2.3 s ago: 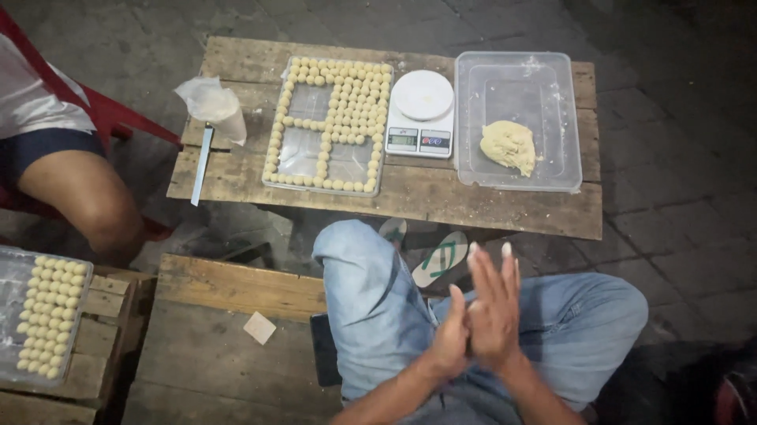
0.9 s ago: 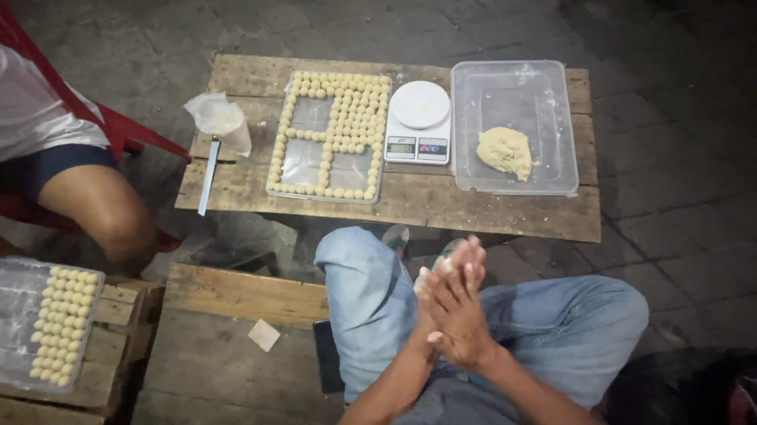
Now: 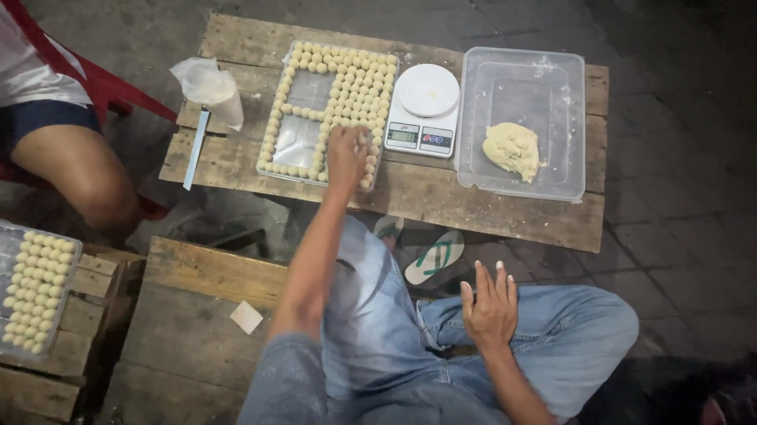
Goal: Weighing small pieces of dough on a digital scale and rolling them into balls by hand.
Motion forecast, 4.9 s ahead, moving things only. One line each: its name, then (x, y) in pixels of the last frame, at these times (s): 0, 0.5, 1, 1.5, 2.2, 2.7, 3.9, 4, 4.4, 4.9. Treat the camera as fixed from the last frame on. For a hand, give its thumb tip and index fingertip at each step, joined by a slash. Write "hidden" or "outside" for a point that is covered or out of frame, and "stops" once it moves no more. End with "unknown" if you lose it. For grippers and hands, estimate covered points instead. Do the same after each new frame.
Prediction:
small yellow dough ball: hidden hidden hidden hidden hidden (533, 182) (553, 208) (555, 204) (548, 181) (573, 243)
left hand: (365, 147)/(366, 131) (362, 134)/(366, 127) (392, 154)/(385, 129) (506, 215)/(510, 191) (508, 208)/(514, 192) (498, 213)/(506, 190) (552, 227)/(552, 204) (549, 215)/(553, 199) (534, 179)/(531, 171) (508, 153)/(514, 149)
right hand: (462, 282)/(477, 263) (461, 279)/(474, 262) (469, 273)/(473, 261) (520, 177)/(540, 160) (529, 175)/(530, 166) (531, 184)/(532, 175) (556, 207)/(564, 207) (557, 203)/(566, 202) (547, 183)/(558, 180) (569, 248)/(579, 241)

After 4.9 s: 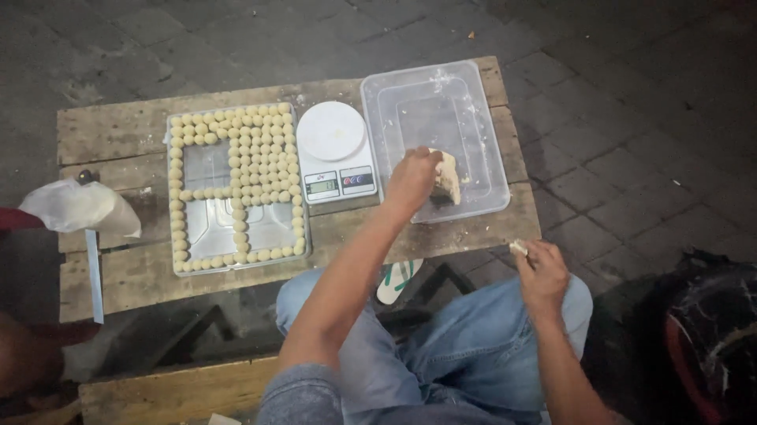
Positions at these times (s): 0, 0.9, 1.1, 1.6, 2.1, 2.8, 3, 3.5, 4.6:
small yellow dough ball: (518, 248) (485, 227) (454, 234) (419, 204) (407, 196) (363, 174) (331, 141) (328, 143) (359, 133)
left hand: (433, 168)/(438, 161) (461, 228)/(468, 200) (450, 241)/(457, 226) (410, 213)/(405, 201) (397, 202)/(397, 189) (391, 208)/(393, 180) (389, 206)/(397, 182) (394, 201)/(400, 180) (333, 169)/(333, 158)
right hand: (515, 253)/(523, 244) (490, 227)/(492, 226) (463, 225)/(464, 225) (437, 210)/(440, 205) (430, 202)/(432, 190) (357, 173)/(374, 165) (334, 143)/(335, 136) (353, 155)/(345, 129) (363, 132)/(367, 127)

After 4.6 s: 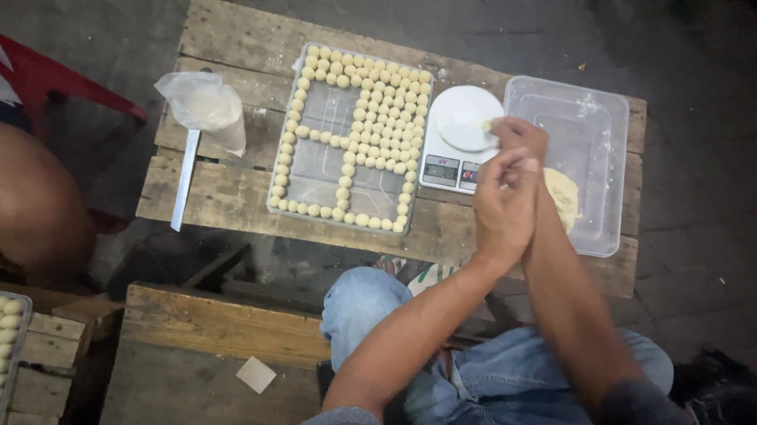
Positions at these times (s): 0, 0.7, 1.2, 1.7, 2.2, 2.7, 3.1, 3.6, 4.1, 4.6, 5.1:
small yellow dough ball: (486, 126) hidden hidden hidden hidden hidden hidden (397, 166) (358, 169) stops
left hand: (537, 167)/(527, 154) (553, 181)/(584, 201) (542, 180)/(587, 166) (567, 225)/(566, 212) (536, 184)/(580, 163) (542, 225)/(550, 229) (532, 183)/(526, 168) (566, 203)/(571, 170) (563, 205)/(573, 179) (566, 207)/(576, 184) (568, 210)/(579, 188)
right hand: (495, 127)/(497, 123) (572, 212)/(563, 165) (526, 267)/(544, 196) (555, 237)/(573, 182) (524, 269)/(538, 209) (557, 209)/(581, 187) (518, 201)/(523, 187) (404, 175)/(400, 168) (357, 175)/(359, 159) (369, 191)/(367, 179) (375, 189)/(365, 178)

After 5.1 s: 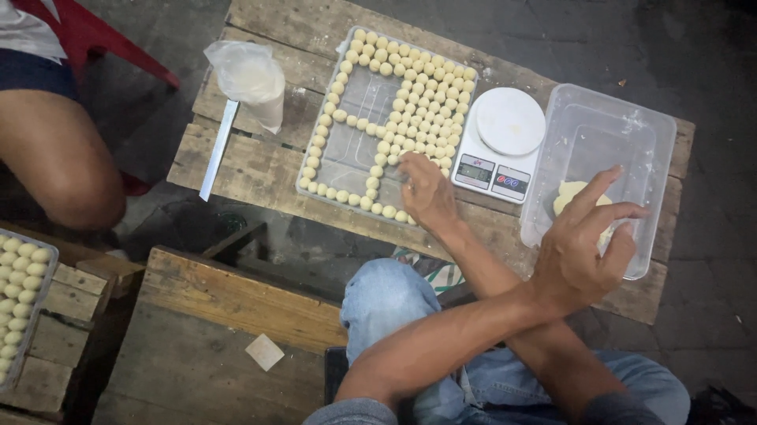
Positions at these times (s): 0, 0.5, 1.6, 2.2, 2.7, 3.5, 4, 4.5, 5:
small yellow dough ball: hidden hidden hidden hidden hidden hidden (607, 262) (607, 278) (619, 278)
left hand: (625, 234)/(639, 212) (691, 313)/(748, 305) (625, 329)/(622, 333) (563, 271)/(561, 265) (558, 270)/(559, 268) (562, 270)/(561, 268) (566, 268)/(564, 267) stops
right hand: (410, 187)/(402, 176) (506, 266)/(506, 249) (624, 287)/(631, 281) (589, 249)/(604, 247) (594, 259)/(601, 250) (584, 254)/(595, 253) (591, 264)/(604, 259) (592, 284)/(597, 265) (607, 279)/(617, 270)

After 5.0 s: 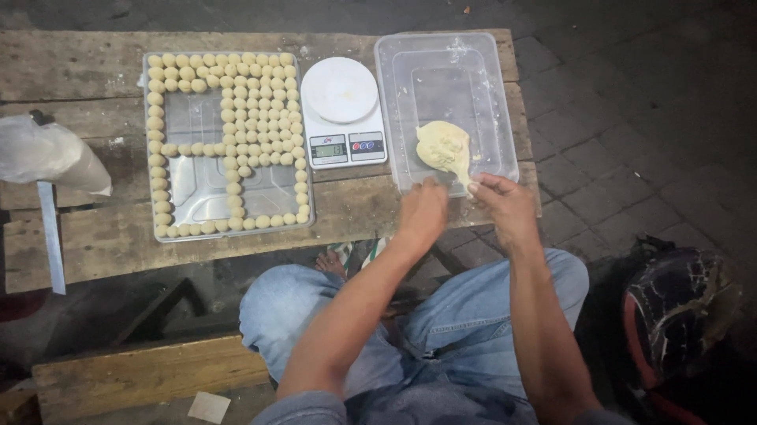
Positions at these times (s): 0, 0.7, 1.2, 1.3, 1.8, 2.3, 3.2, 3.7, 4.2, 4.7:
small yellow dough ball: (470, 187) (453, 170) (378, 109) (361, 97) (344, 94) (333, 96) (335, 95) (335, 95) (335, 95) (345, 89)
left hand: (439, 200)/(440, 192) (440, 174)/(440, 163) (436, 162)/(438, 127) (439, 164)/(444, 133) (427, 158)/(436, 131) (433, 161)/(441, 139) (424, 160)/(431, 135) (394, 149)/(390, 122) (399, 146)/(395, 122) (400, 145)/(396, 123)
right hand: (471, 190)/(479, 178) (472, 174)/(475, 165) (389, 114)/(396, 110) (366, 98)/(375, 93) (367, 104)/(360, 87) (358, 105)/(345, 88) (375, 90)/(377, 76) (459, 122)/(464, 116) (465, 139)/(470, 131) (358, 100)/(358, 80)

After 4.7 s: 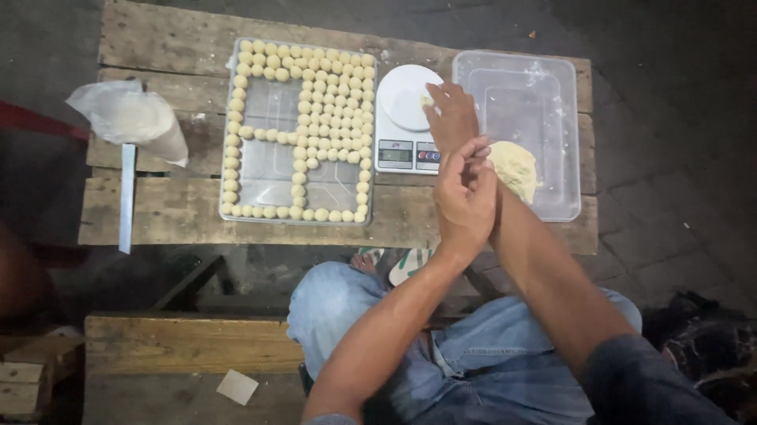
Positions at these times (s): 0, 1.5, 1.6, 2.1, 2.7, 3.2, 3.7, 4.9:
small yellow dough ball: (426, 102) hidden hidden hidden hidden hidden hidden (306, 163)
left hand: (487, 168)/(487, 145) (468, 265)/(464, 198) (507, 212)/(539, 194) (510, 179)/(527, 164) (503, 238)/(510, 205) (496, 217)/(489, 181) (453, 174)/(463, 168) (486, 193)/(491, 163)
right hand: (424, 112)/(429, 93) (498, 218)/(514, 169) (514, 213)/(531, 156) (494, 237)/(497, 187) (510, 208)/(513, 149) (481, 204)/(486, 164) (477, 199)/(483, 177) (330, 186)/(324, 174)

